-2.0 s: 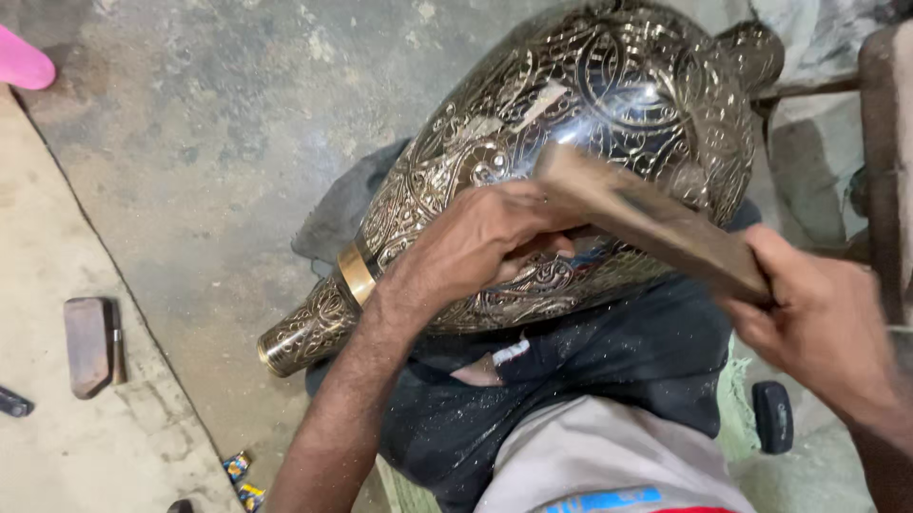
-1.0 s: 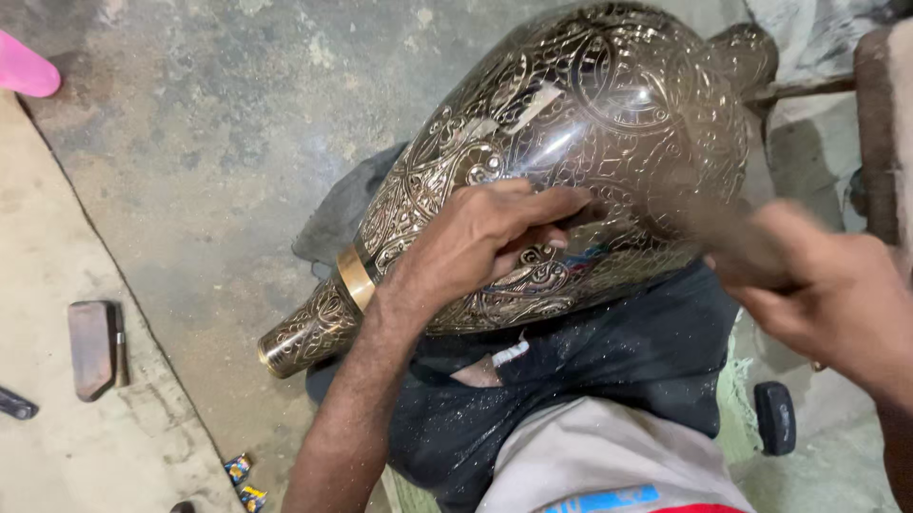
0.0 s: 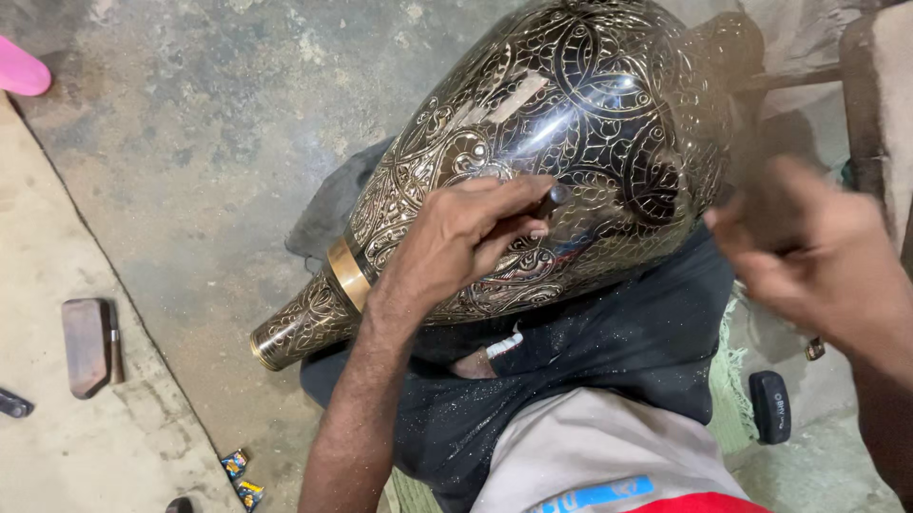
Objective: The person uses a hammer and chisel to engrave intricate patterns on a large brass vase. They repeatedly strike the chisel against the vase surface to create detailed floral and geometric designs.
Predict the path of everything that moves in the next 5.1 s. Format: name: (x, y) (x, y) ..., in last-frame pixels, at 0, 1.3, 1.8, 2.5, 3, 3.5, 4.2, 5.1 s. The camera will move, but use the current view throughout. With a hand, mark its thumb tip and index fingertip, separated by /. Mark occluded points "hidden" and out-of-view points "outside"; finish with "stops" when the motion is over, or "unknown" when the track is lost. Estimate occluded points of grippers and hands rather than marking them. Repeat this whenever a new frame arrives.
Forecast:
flat wooden mallet stick: (763, 164) (666, 96) (632, 148) (482, 190) (465, 226) (683, 112) (718, 250) (791, 288)
small steel chisel: (545, 202) (487, 192) (482, 250) (480, 275) (486, 284) (528, 189) (609, 232) (593, 239)
left hand: (534, 225)/(546, 196) (504, 202)/(499, 167) (513, 227)/(491, 203) (498, 246)/(500, 266) (506, 259)/(492, 250) (536, 200)/(546, 164) (564, 224)/(619, 222) (562, 225)/(611, 221)
right hand: (721, 228)/(734, 215) (724, 198)/(741, 139) (755, 177)/(748, 142) (684, 190)/(673, 146) (596, 173)/(585, 143) (685, 230)/(718, 193) (711, 308)/(724, 289) (683, 286)/(702, 295)

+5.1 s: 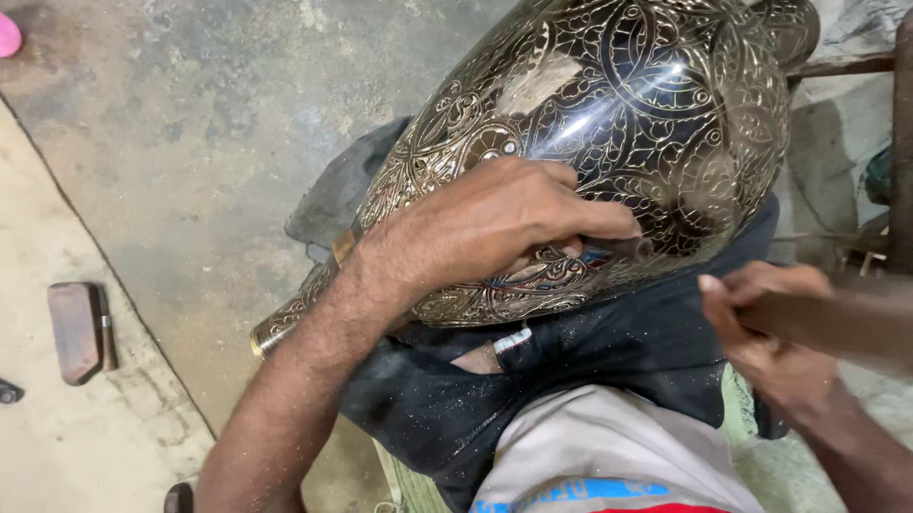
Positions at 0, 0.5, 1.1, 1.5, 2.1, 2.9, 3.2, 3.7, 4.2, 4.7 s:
large engraved brass vase: (585, 154) (585, 154) (526, 157) (553, 176) (542, 211) (539, 143) stops
flat wooden mallet stick: (835, 322) (653, 297) (669, 453) (669, 453) (669, 453) (669, 453) (657, 404) (787, 310) (721, 295) (822, 333)
small steel chisel: (611, 247) (293, 177) (200, 371) (204, 350) (164, 383) (149, 409) (283, 329) (525, 220) (551, 223) (553, 213)
left hand: (577, 229)/(633, 229) (334, 186)/(310, 154) (169, 363)/(210, 328) (160, 361)/(220, 312) (133, 411)/(166, 379) (133, 397)/(98, 401) (316, 324)/(265, 306) (548, 229)/(549, 194) (546, 229)/(565, 209) (535, 224)/(559, 208)
right hand: (701, 297)/(722, 309) (678, 351)/(667, 311) (783, 164)/(763, 163) outside outside (714, 240)/(746, 189) (664, 398)/(659, 350) (748, 342)/(741, 312) (762, 269)/(771, 222) (750, 268)/(757, 231)

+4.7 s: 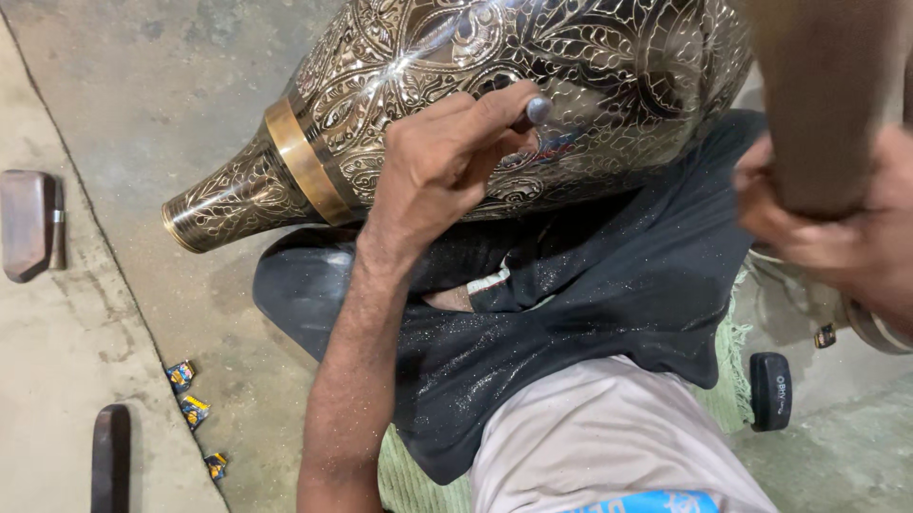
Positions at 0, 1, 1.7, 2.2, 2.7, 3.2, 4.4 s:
flat wooden mallet stick: (825, 93) hidden (607, 88) (571, 144) (682, 115) (640, 114) (602, 207)
small steel chisel: (529, 115) (535, 126) (545, 133) (545, 122) (545, 111) (545, 121) (561, 139)
left hand: (512, 136)/(534, 98) (499, 143)/(532, 111) (512, 136)/(543, 121) (504, 144)/(544, 123) (495, 137)/(550, 85) (490, 137)/(543, 97) (525, 145)/(556, 122)
right hand: (748, 205)/(757, 162) (707, 168)/(738, 134) (701, 165)/(720, 131) (709, 166)/(724, 134) (735, 163)/(752, 169) (741, 175)/(763, 156) (675, 213)/(700, 207)

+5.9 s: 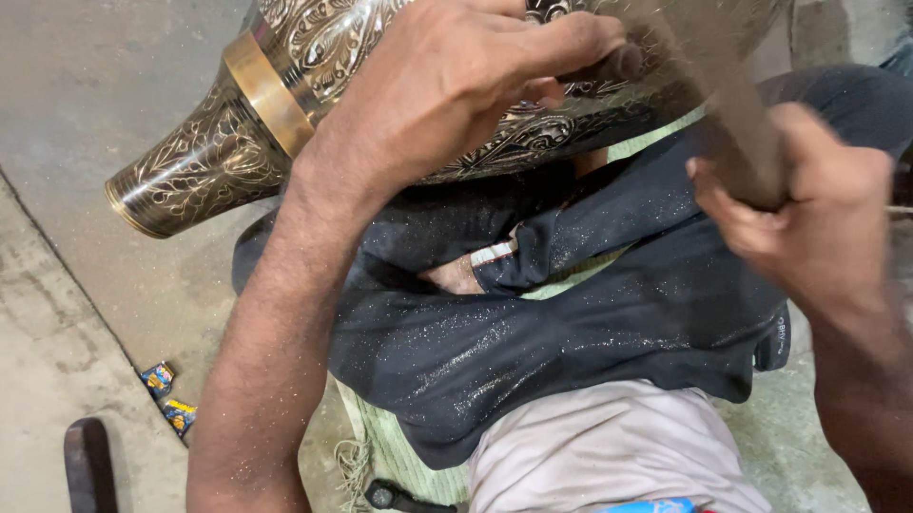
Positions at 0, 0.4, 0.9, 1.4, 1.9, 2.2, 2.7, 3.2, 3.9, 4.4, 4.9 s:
flat wooden mallet stick: (720, 93) (848, 164) (832, 158) (786, 89) (722, 91) (831, 118) (833, 149) (699, 116) (831, 80) outside outside
small steel chisel: (602, 66) (600, 77) (597, 87) (598, 87) (593, 93) (598, 100) (596, 107) (588, 116) (117, 71) (363, 135) (415, 101)
left hand: (554, 81)/(592, 47) (559, 87)/(591, 52) (549, 109)/(579, 68) (552, 92)/(593, 58) (560, 101)/(595, 67) (563, 98)/(601, 71) (556, 111)/(594, 82) (566, 119)/(609, 89) (192, 68)/(90, 20) (426, 119)/(378, 61) (440, 109)/(410, 48)
right hand: (701, 157)/(730, 166) (727, 166)/(751, 172) (699, 154)/(741, 139) (707, 147)/(739, 143) (693, 165)/(716, 167) (707, 152)/(735, 147) (708, 164)/(738, 180) (728, 156)/(749, 150) (745, 178)/(776, 172) (862, 90)/(891, 61) outside

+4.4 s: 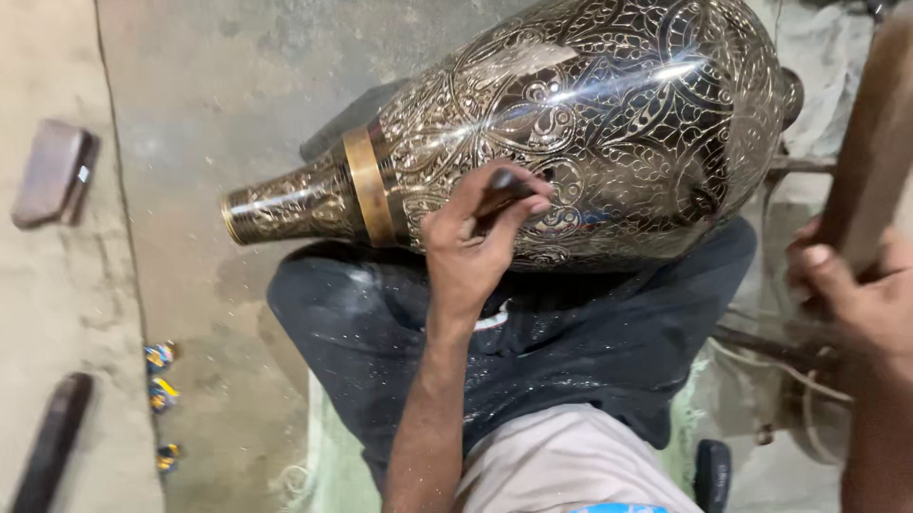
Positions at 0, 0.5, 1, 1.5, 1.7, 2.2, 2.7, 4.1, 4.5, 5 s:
flat wooden mallet stick: (873, 150) (746, 112) (689, 146) (662, 155) (643, 159) (692, 121) (615, 149) (563, 159) (570, 85) (568, 136)
small steel chisel: (499, 197) (531, 187) (514, 233) (508, 234) (510, 236) (536, 193) (515, 215) (507, 224) (516, 178) (514, 200)
left hand: (537, 198)/(525, 163) (541, 195)/(544, 161) (542, 208)/(541, 185) (540, 208)/(540, 188) (544, 201)/(542, 181) (549, 202)/(539, 174) stops
right hand: (796, 260)/(814, 247) (834, 160)/(842, 139) (812, 139)/(816, 116) (815, 142)/(794, 119) (799, 153)/(773, 124) (784, 134)/(771, 119) (772, 147)/(760, 104) (742, 133)/(730, 98) (726, 127)/(718, 99) (722, 137)/(724, 104)

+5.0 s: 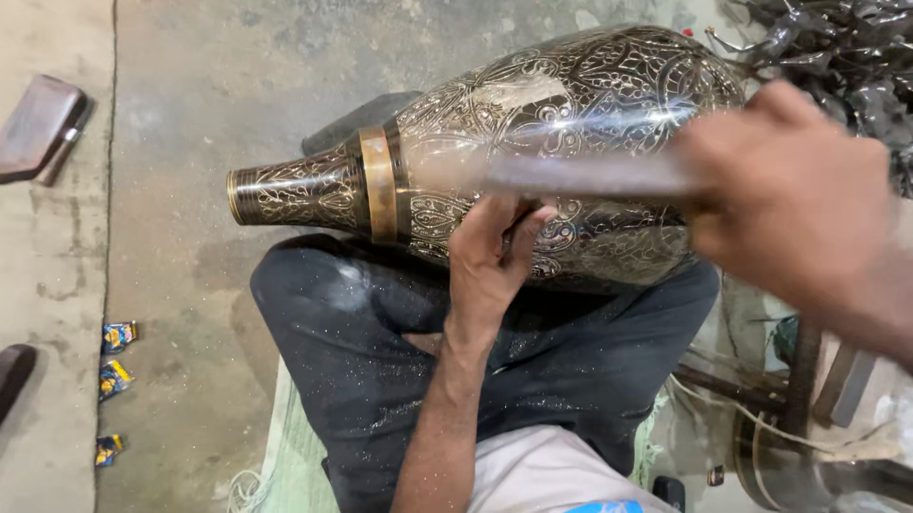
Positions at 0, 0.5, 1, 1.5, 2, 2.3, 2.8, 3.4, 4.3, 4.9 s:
flat wooden mallet stick: (571, 174) (580, 133) (625, 94) (580, 162) (580, 171) (568, 183) (566, 170) (571, 160) (546, 108) (522, 204)
small steel chisel: (514, 225) (519, 206) (520, 204) (507, 220) (505, 222) (509, 239) (507, 220) (508, 221) (506, 204) (497, 251)
left hand: (539, 217)/(538, 203) (541, 214)/(539, 197) (542, 215)/(536, 187) (533, 203)/(530, 180) (539, 207)/(540, 187) (548, 211)/(541, 196) (531, 208)/(533, 184) (530, 211)/(532, 197) (520, 213)/(526, 192) (515, 210)/(520, 200)
right hand: (702, 193)/(707, 165) (696, 183)/(701, 154) (702, 166)/(727, 119) (684, 198)/(695, 148) (715, 177)/(710, 158) (700, 173)/(691, 147) (700, 168)/(693, 130) (675, 181)/(673, 144) (677, 164)/(678, 148) (687, 179)/(682, 161)

